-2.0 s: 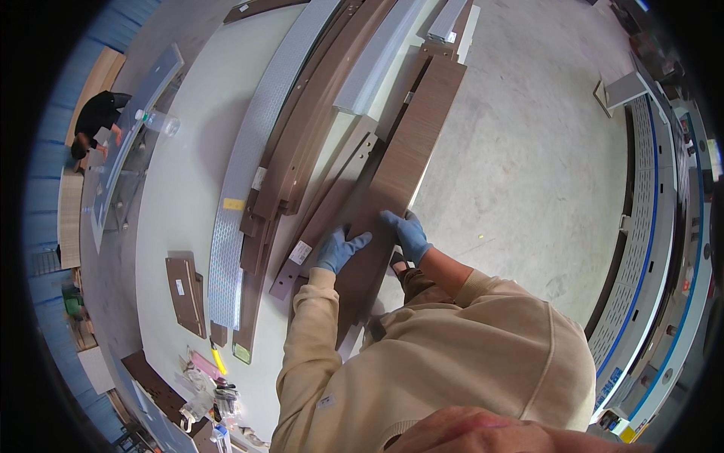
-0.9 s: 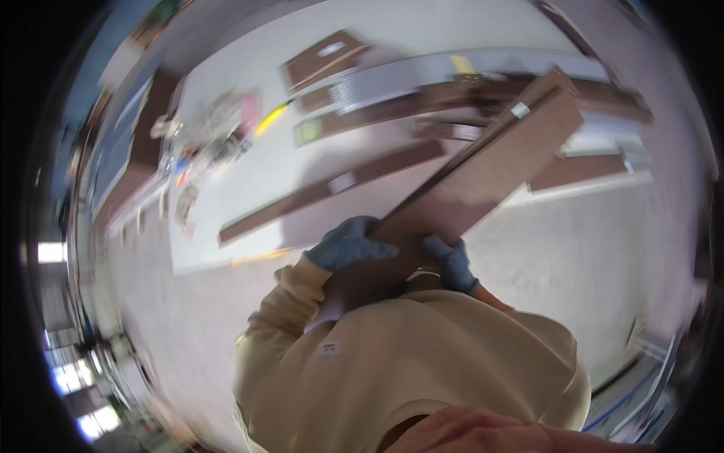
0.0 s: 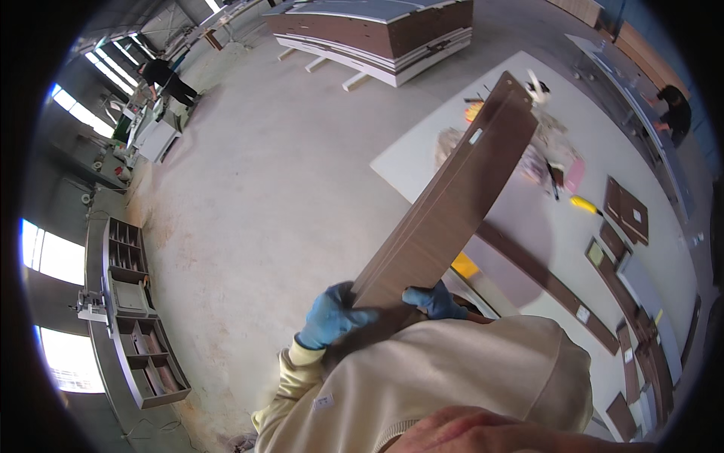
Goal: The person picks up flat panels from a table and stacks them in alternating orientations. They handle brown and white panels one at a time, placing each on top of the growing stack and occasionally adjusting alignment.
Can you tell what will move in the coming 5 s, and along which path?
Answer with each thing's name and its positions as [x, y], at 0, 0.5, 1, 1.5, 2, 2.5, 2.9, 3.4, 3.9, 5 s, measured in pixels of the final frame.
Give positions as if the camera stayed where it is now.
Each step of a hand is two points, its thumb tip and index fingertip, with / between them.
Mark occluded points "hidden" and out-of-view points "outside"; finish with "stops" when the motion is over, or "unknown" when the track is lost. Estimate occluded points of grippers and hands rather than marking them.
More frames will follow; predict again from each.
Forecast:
long brown panel: [413, 260] [290, 163] [274, 109] [265, 68] [275, 40] [296, 21] [317, 11] [338, 8] [335, 5] outside
left hand: [375, 317]/[370, 293] [265, 197]/[271, 196] [250, 117]/[256, 117] [251, 67]/[255, 71] [267, 36]/[271, 39] [296, 9]/[300, 12] [321, 5]/[327, 7] [343, 2]/[347, 6] outside [289, 4]/[293, 9]
right hand: [403, 294]/[398, 268] [286, 180]/[285, 177] [275, 116]/[279, 117] [268, 69]/[271, 72] [282, 41]/[283, 44] [309, 22]/[313, 25] [329, 7]/[331, 10] [343, 6]/[344, 10] [340, 9]/[348, 0] outside

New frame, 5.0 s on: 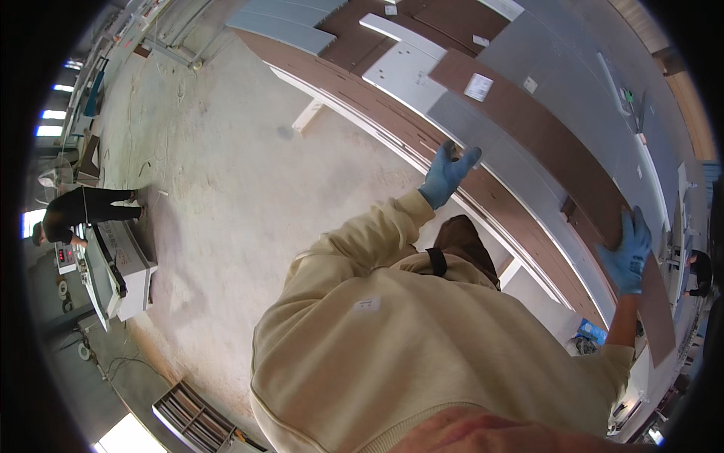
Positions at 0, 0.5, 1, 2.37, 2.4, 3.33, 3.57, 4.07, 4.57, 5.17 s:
long brown panel: [571, 164] [386, 55] [334, 17] [298, 41] [297, 40] [294, 42] [295, 44] [302, 56] [302, 57] [289, 37]
left hand: [476, 154]/[453, 143] [317, 42]/[328, 45] [313, 61]/[317, 73] [252, 37]/[258, 44] [251, 36]/[257, 43] [233, 30]/[225, 36] [233, 31]/[233, 35] [230, 35]/[234, 37] [230, 37]/[232, 36] [232, 29]/[232, 34]
right hand: [606, 246]/[626, 207] [397, 91]/[406, 54] [331, 37]/[341, 13] [289, 51]/[302, 31] [288, 50]/[301, 31] [299, 59]/[309, 36] [300, 59]/[308, 35] [297, 61]/[309, 41] [295, 61]/[308, 41] [299, 53]/[306, 30]

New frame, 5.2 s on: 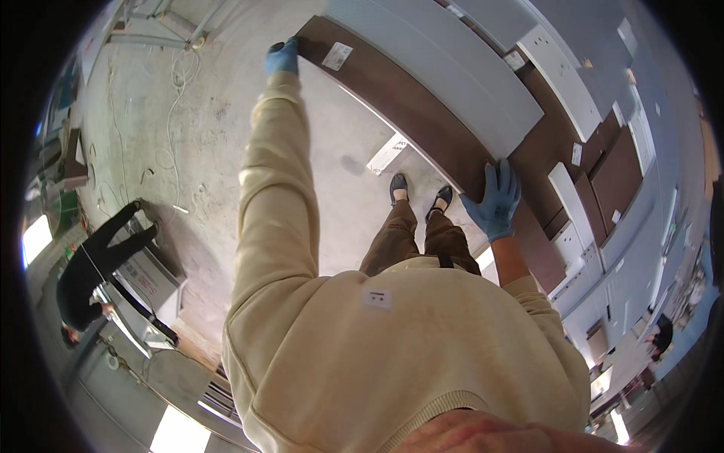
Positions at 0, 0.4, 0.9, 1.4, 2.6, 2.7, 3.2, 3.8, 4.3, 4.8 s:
long brown panel: [443, 136] [448, 136] [451, 137] [450, 136] [458, 155] [462, 159] [473, 170] [496, 194] [504, 197] [492, 179]
left hand: [291, 39]/[288, 44] [328, 56]/[331, 62] [331, 58]/[334, 63] [327, 58]/[332, 60] [315, 56]/[317, 67] [314, 56]/[316, 67] [316, 47]/[306, 56] [480, 207]/[519, 192] [477, 195]/[517, 187] [478, 192]/[515, 177]
right hand: [465, 192]/[488, 164] [468, 191]/[491, 163] [471, 191]/[492, 164] [469, 192]/[489, 163] [505, 238]/[529, 211] [507, 243]/[532, 218] [521, 257]/[549, 245] [517, 252]/[547, 238] [520, 256]/[550, 248] [452, 306]/[476, 302]

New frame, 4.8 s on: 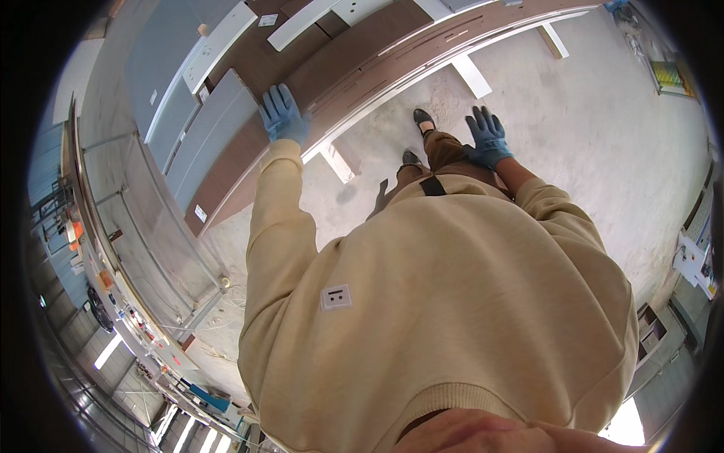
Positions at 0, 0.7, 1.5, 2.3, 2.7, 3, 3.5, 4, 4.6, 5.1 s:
long brown panel: [288, 104] [287, 96] [309, 84] [302, 88] [305, 82] [307, 80] [301, 83] [295, 85] [274, 116] [273, 116]
left hand: [309, 112]/[282, 84] [308, 113]/[279, 87] [384, 63]/[371, 30] [393, 64]/[380, 31] [391, 59]/[373, 18] [395, 56]/[379, 18] [391, 56]/[381, 16] [396, 49]/[381, 11] [409, 126]/[395, 126] [404, 136]/[400, 140]
right hand: [464, 147]/[467, 115] [483, 146]/[491, 124] [515, 106]/[521, 94] [496, 72]/[506, 65] [531, 47]/[542, 49] [534, 52]/[542, 52] [521, 52]/[526, 49] [509, 57]/[508, 54] [405, 51]/[366, 22] [404, 45]/[366, 21]

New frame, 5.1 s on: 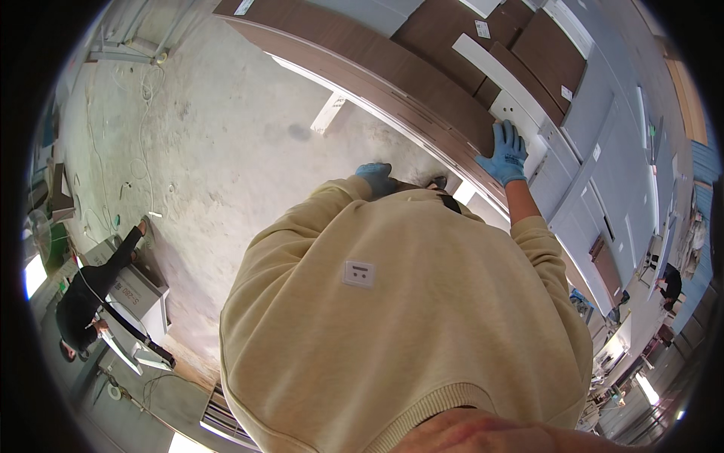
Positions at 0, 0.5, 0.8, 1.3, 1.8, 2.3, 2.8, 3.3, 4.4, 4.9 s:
long brown panel: [382, 57] [381, 58] [422, 76] [455, 93] [455, 93] [455, 93] [455, 93] [455, 93] [424, 62] [557, 94]
short brown panel: [606, 267] [606, 267] [606, 267] [606, 267] [603, 273] [605, 276] [597, 282] [611, 281] [604, 279] [604, 279]
left hand: [395, 181]/[388, 177] [404, 178]/[396, 175] [440, 171]/[441, 157] [511, 202]/[516, 196] [524, 215]/[528, 208] [530, 215]/[532, 207] [538, 212]/[537, 209] [531, 202]/[531, 200] [361, 63]/[371, 63] [505, 56]/[505, 56]
right hand: [480, 157]/[496, 121] [477, 158]/[494, 122] [495, 156]/[523, 135] [595, 234]/[603, 257] [573, 260]/[584, 241] [589, 262]/[583, 251] [588, 282]/[579, 268] [611, 241]/[617, 259] [493, 173]/[511, 134] [512, 208]/[552, 192]

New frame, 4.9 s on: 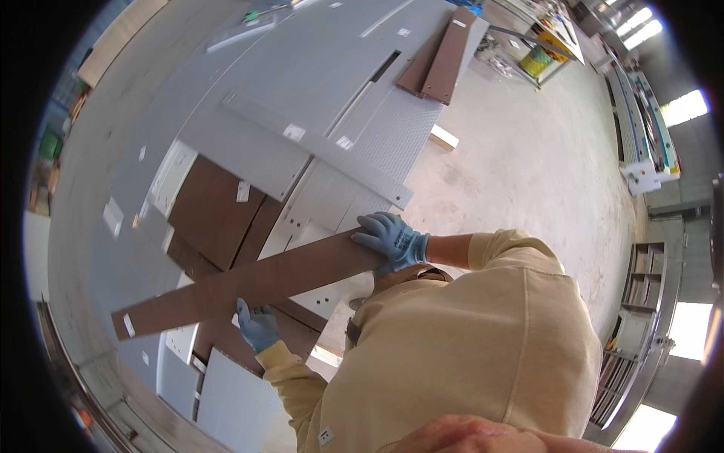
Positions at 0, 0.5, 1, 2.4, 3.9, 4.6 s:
long brown panel: [251, 285] [286, 190] [283, 181] [208, 265] stops
textured grey-white panel: hidden [261, 401] [261, 401] [256, 420] [256, 451] outside
textured grey-white panel: [251, 410] [251, 410] [251, 410] [231, 412] [249, 431] [258, 422]
textured grey-white panel: [223, 394] [223, 394] [223, 394] [213, 393] [235, 406] [235, 406]
left hand: [239, 301]/[238, 290] [276, 195]/[268, 191] [308, 187]/[301, 187] [256, 405]/[247, 420] [252, 445]/[250, 434] [279, 451]/[277, 437]
right hand: [380, 272]/[353, 235] [385, 238]/[380, 203] [393, 220]/[388, 182] [238, 358]/[217, 352] [275, 386]/[241, 371] [304, 377]/[272, 371]

